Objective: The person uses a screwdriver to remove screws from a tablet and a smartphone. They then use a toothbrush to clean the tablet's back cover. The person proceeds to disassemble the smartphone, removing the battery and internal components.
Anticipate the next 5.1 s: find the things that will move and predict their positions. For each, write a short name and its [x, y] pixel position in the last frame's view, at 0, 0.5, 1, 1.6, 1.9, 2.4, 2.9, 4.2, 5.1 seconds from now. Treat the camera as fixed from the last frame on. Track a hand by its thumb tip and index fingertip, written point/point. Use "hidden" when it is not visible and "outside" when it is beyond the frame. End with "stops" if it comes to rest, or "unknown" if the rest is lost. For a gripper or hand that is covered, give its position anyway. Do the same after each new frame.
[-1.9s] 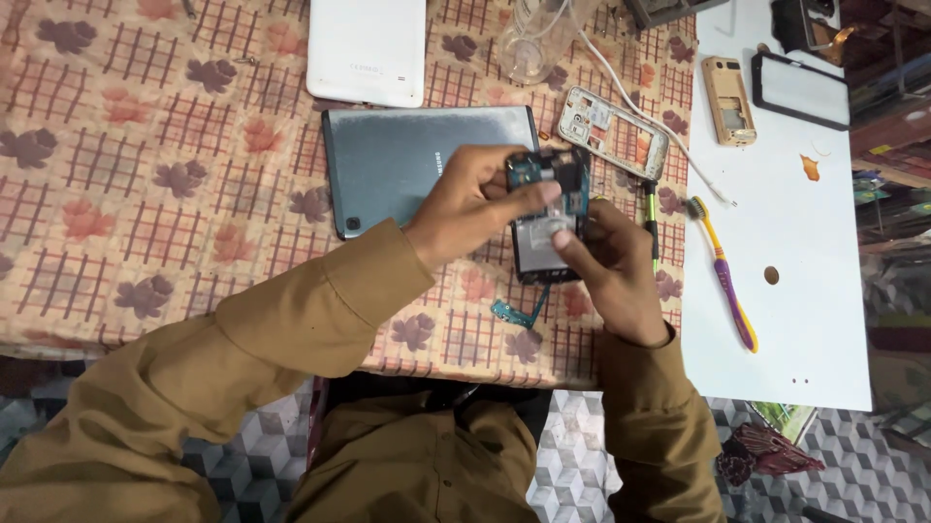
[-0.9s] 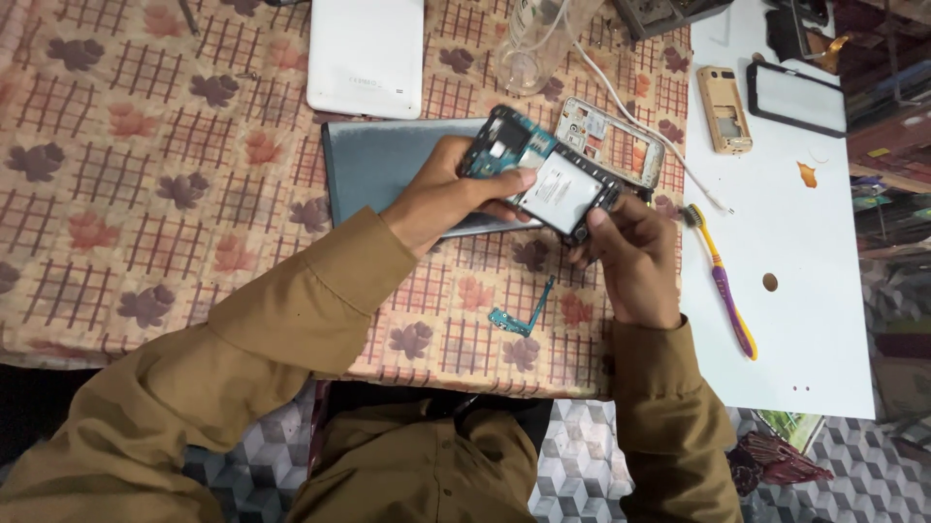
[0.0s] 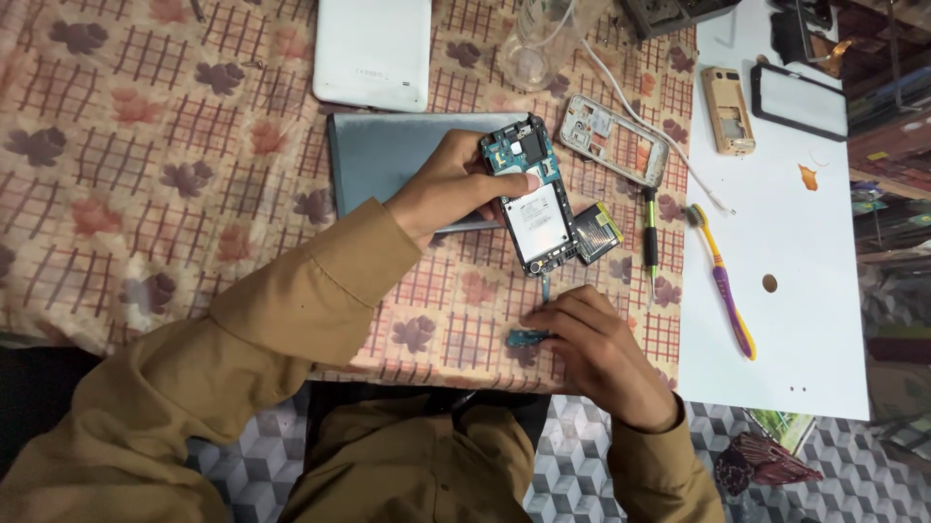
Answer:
opened smartphone body: [529, 195] [530, 200] [530, 212] [534, 214] [533, 223] [525, 247] [498, 294] [468, 333] [468, 333]
teal L-shaped circuit board: [538, 333] [570, 330] [560, 316] [549, 300] [544, 292] [536, 309] [570, 320] [536, 298] [541, 298]
left hand: [533, 184]/[534, 175] [534, 186]/[533, 186] [534, 201]/[530, 202] [539, 237]/[545, 196] [536, 239]/[547, 199] [542, 207]/[536, 203] [497, 264]/[500, 234] [508, 294]/[533, 278] [513, 294]/[522, 284]
right hand: [546, 351]/[528, 322] [572, 337]/[563, 329] [577, 288]/[569, 274] [568, 269]/[568, 248] [569, 269]/[573, 238] [555, 315]/[557, 303] [582, 331]/[583, 323] [576, 283]/[575, 263] [645, 277]/[654, 263]

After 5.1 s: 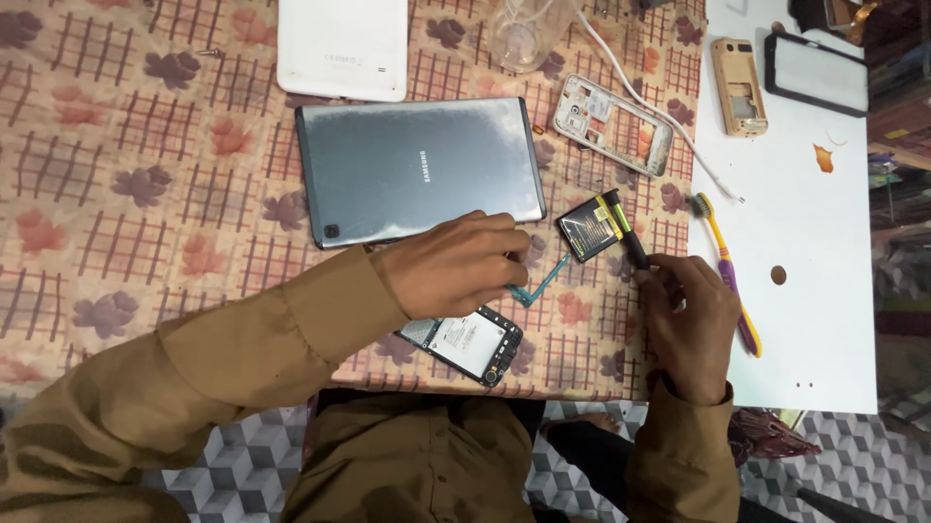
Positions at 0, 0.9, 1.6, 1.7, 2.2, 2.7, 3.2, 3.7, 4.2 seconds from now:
yellow and purple toothbrush: [727, 272] [728, 256] [556, 322] [550, 320] [561, 329] [560, 330] [567, 328] [575, 313] [571, 321]
left hand: [500, 295]/[510, 284] [481, 300]/[514, 285] [482, 303]/[497, 287] [482, 303]/[496, 285] [480, 303]/[494, 285] [481, 298]/[490, 285] stops
right hand: [641, 273]/[651, 258] [722, 249]/[733, 236] [577, 328]/[568, 320] [566, 325]/[559, 319] [568, 328]/[563, 325] [565, 327]/[564, 326] [574, 326]/[575, 322] [576, 312]/[575, 310] [580, 321]/[577, 315]

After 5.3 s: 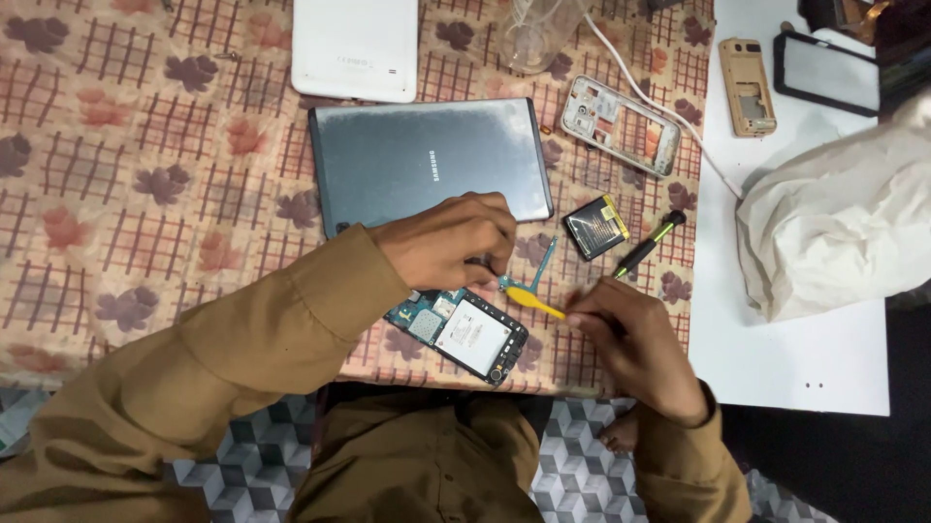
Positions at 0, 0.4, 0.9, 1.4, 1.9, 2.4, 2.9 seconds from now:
teal L-shaped circuit board: [531, 286] [528, 286] [529, 289] [528, 287] [529, 285] [536, 293] [576, 286]
yellow and purple toothbrush: [567, 317] [585, 314] [596, 310] [576, 297] [681, 286] [700, 282] [705, 281]
left hand: [489, 286]/[488, 273] [486, 290]/[494, 277] [485, 289]/[494, 276] [485, 286]/[494, 274] [485, 287]/[492, 273] [493, 287]/[503, 277] [507, 319]/[512, 298]
right hand: [574, 319]/[572, 317] [594, 314]/[590, 313] [596, 312]/[593, 311] [594, 301]/[586, 306] [681, 296]/[696, 287] [695, 270]/[716, 270] [567, 307]/[574, 286]

